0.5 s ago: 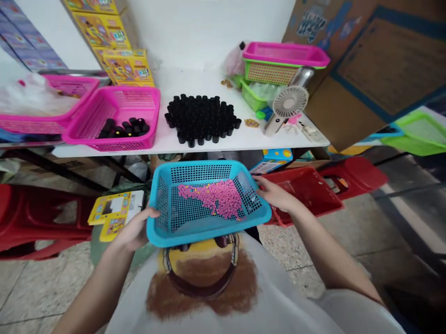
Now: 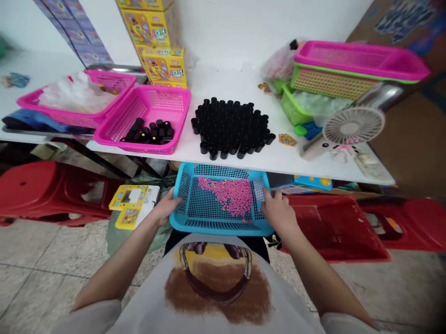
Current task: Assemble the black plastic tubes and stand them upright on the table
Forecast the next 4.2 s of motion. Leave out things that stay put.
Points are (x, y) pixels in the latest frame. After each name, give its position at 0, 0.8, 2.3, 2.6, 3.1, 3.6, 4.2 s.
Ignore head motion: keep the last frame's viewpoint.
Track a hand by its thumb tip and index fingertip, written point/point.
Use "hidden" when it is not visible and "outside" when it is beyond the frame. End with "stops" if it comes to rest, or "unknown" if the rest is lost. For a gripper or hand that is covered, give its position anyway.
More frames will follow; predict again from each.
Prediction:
black plastic tube: hidden (204, 145) (197, 149) (197, 149) (198, 150) (187, 136) (187, 136)
left hand: (186, 201)/(186, 188) (206, 155)/(203, 138) (203, 157)/(202, 149) (203, 158)/(202, 150) (201, 157)/(201, 147) (216, 162)/(212, 146) (212, 161)/(212, 152)
right hand: (263, 198)/(261, 189) (206, 191)/(204, 191) (206, 147)/(200, 151) (206, 146)/(200, 151) (211, 191)/(205, 194) (210, 189)/(209, 193) (215, 151)/(209, 155)

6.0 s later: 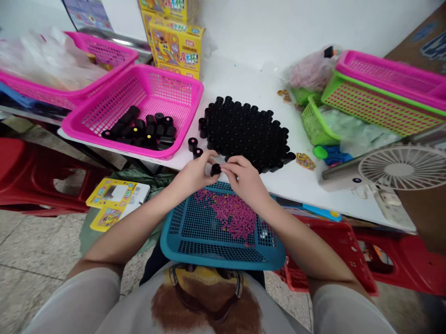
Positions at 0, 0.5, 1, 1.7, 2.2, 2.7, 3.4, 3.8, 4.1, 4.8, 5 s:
black plastic tube: (215, 170) (213, 170) (213, 170) (199, 155) stops
black plastic tube: hidden hidden hidden (235, 168) (234, 168) (222, 170) (221, 171) (220, 171) (219, 171) (203, 155) (203, 153)
left hand: (215, 176)/(217, 158) (215, 178)/(216, 160) (215, 178)/(211, 158) (199, 164)/(195, 150) (232, 176)/(233, 162) (222, 178)/(221, 170) (221, 178)/(221, 171) (221, 180)/(216, 166) (221, 181)/(216, 163) (202, 164)/(201, 147) (231, 169)/(233, 156)

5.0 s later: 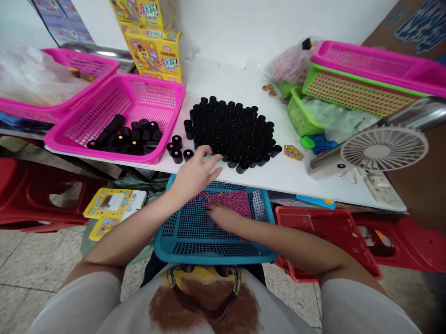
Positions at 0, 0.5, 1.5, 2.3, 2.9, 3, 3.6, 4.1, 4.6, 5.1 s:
black plastic tube: hidden (237, 163) (216, 171) (206, 173) (204, 171) (205, 171) (179, 157) stops
left hand: (218, 168)/(219, 156) (236, 173)/(235, 171) (221, 181)/(217, 158) (212, 180)/(202, 161) (210, 179)/(208, 161) (208, 178)/(211, 165) (221, 170)/(226, 162) (228, 175)/(227, 155) (224, 177)/(223, 157) (225, 178)/(221, 158)
right hand: (212, 218)/(208, 221) (202, 219)/(203, 212) (222, 170)/(217, 172) (204, 167)/(206, 165) (204, 167)/(206, 162) (207, 171)/(213, 158) (205, 212)/(207, 208) (228, 180)/(223, 181) (228, 169)/(228, 172) (225, 169)/(222, 162)

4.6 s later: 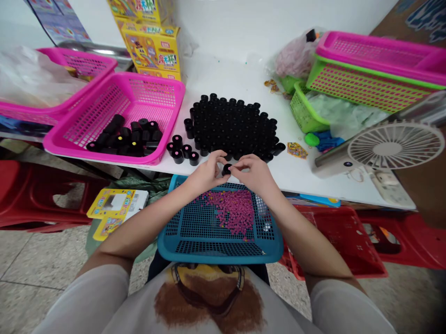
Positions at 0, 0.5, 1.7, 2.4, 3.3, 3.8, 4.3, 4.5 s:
black plastic tube: (227, 170) (227, 170) (190, 152) stops
black plastic tube: hidden hidden (218, 156) (215, 165) (216, 171) stops
left hand: (226, 177)/(224, 156) (227, 178)/(222, 157) (192, 157)/(193, 144) (211, 167)/(211, 166) (218, 177)/(217, 155) (217, 180)/(215, 158) stops
right hand: (230, 169)/(230, 171) (226, 168)/(224, 161) (213, 201)/(207, 199) (208, 209)/(209, 209) (221, 171)/(222, 161) (215, 168)/(219, 163) (215, 167)/(212, 165) (214, 167)/(213, 165)

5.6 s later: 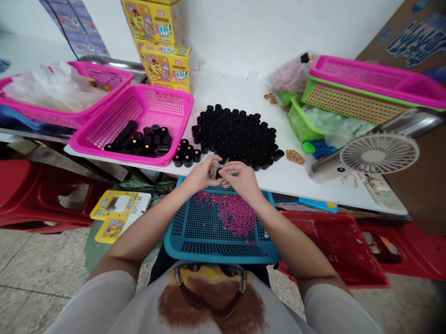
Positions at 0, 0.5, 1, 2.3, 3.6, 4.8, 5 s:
black plastic tube: (218, 173) (219, 173) (220, 172) (197, 149) stops
black plastic tube: hidden hidden hidden (225, 159) (221, 173) (206, 161) (205, 159)
left hand: (221, 181)/(220, 162) (220, 180)/(221, 161) (218, 180)/(221, 161) (224, 163)/(224, 160) (221, 180)/(227, 162) (207, 166)/(212, 151) (229, 170)/(231, 156)
right hand: (216, 171)/(219, 173) (218, 168)/(218, 165) (220, 168)/(220, 166) (212, 215)/(213, 211) (223, 170)/(223, 168) (199, 209)/(199, 207) (198, 200)/(192, 199)

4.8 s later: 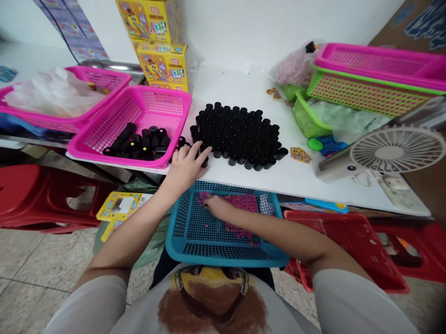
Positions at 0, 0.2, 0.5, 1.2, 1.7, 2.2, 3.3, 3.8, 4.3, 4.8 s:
black plastic tube: (232, 161) (232, 161) (233, 160) (228, 172) (227, 173) (226, 171) stops
left hand: (206, 167)/(210, 151) (228, 170)/(231, 155) (233, 165)/(235, 158) (227, 179)/(231, 163) (226, 180)/(229, 158) (221, 181)/(228, 156) (222, 181)/(228, 159) stops
right hand: (200, 210)/(200, 208) (199, 201)/(193, 200) (198, 205)/(195, 201) (233, 171)/(232, 171) (227, 168)/(232, 172) (225, 168)/(223, 165) (226, 166)/(224, 162) (229, 164)/(224, 164) (226, 167)/(224, 163) (224, 166)/(224, 165)

